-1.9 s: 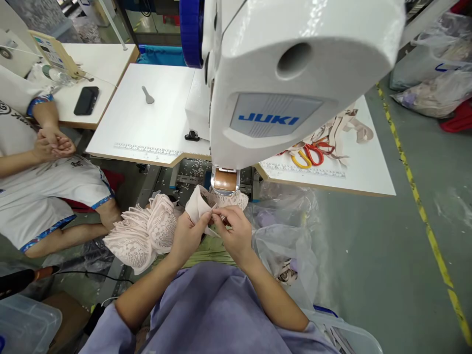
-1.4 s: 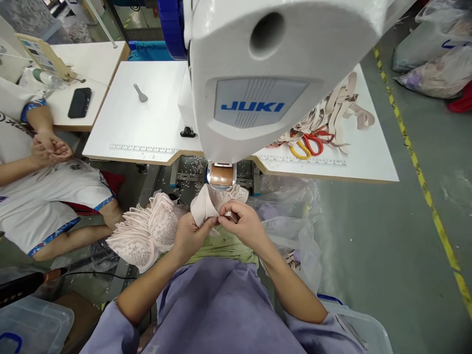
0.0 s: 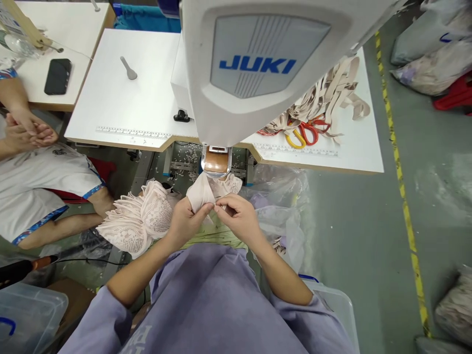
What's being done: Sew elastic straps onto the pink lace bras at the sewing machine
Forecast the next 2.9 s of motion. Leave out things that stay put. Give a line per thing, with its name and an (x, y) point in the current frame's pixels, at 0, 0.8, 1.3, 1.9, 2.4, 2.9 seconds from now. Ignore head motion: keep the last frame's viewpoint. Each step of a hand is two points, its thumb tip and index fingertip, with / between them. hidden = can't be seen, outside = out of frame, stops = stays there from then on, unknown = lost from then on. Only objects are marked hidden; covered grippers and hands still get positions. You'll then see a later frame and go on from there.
pink lace bra: (211, 191) (214, 190) (217, 191) (215, 188) (199, 174) (199, 164)
left hand: (211, 203)/(204, 212) (214, 207)/(205, 216) (217, 205)/(209, 211) (218, 199)/(209, 204) (171, 213)/(175, 156) (200, 186)/(215, 171)
right hand: (218, 207)/(216, 210) (223, 210)/(222, 205) (218, 208)/(220, 208) (226, 202)/(224, 206) (224, 174)/(227, 177) (226, 162)/(240, 165)

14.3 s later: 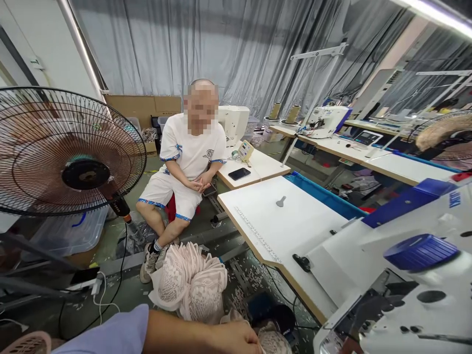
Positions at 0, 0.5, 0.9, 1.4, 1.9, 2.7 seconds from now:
pink lace bra: (271, 342) (285, 352) outside outside outside outside

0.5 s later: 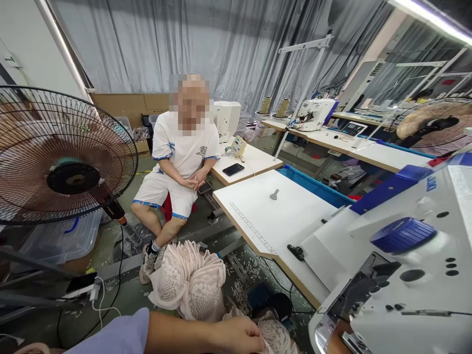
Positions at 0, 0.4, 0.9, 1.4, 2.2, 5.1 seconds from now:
pink lace bra: (283, 338) (295, 346) outside outside (299, 343) (313, 314)

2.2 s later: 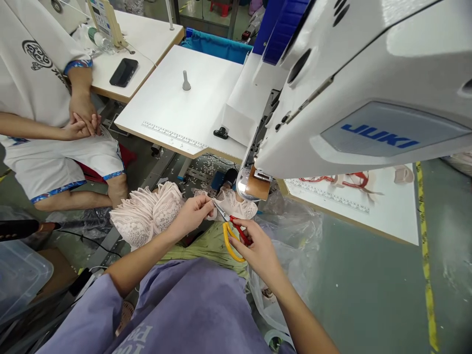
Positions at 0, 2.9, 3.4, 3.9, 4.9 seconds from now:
pink lace bra: (230, 206) (232, 183) (232, 183) (238, 183) (242, 186)
red and yellow scissors: (234, 232) hidden hidden (351, 179) (351, 179)
left hand: (215, 203)/(212, 214) (245, 206)/(256, 181) (243, 205)/(254, 182) (240, 205)/(252, 181) (246, 210)/(250, 174)
right hand: (232, 236)/(232, 222) (266, 166)/(268, 175) (267, 167)/(264, 170) (287, 162)/(278, 160) (276, 191)/(270, 190)

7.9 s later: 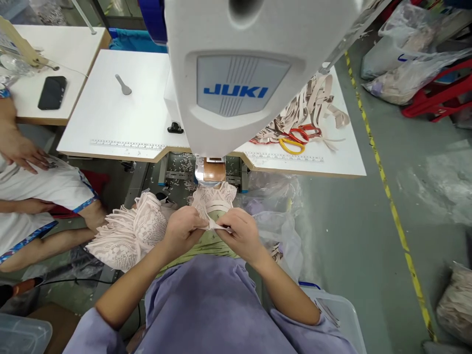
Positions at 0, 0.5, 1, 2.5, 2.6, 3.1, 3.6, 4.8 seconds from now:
pink lace bra: (212, 201) (212, 202) (212, 203) (205, 207) (199, 204) (203, 211) (209, 223) (226, 220)
left hand: (205, 223)/(206, 227) (205, 229)/(208, 235) (206, 230)/(208, 234) (109, 262)/(112, 269) (102, 274)/(102, 287) (181, 240)/(171, 249) (217, 223)/(208, 228) (218, 210)/(222, 203)
right hand: (216, 223)/(218, 229) (215, 228)/(215, 234) (217, 227)/(217, 233) (208, 208)/(208, 197) (207, 208)/(207, 204) unknown

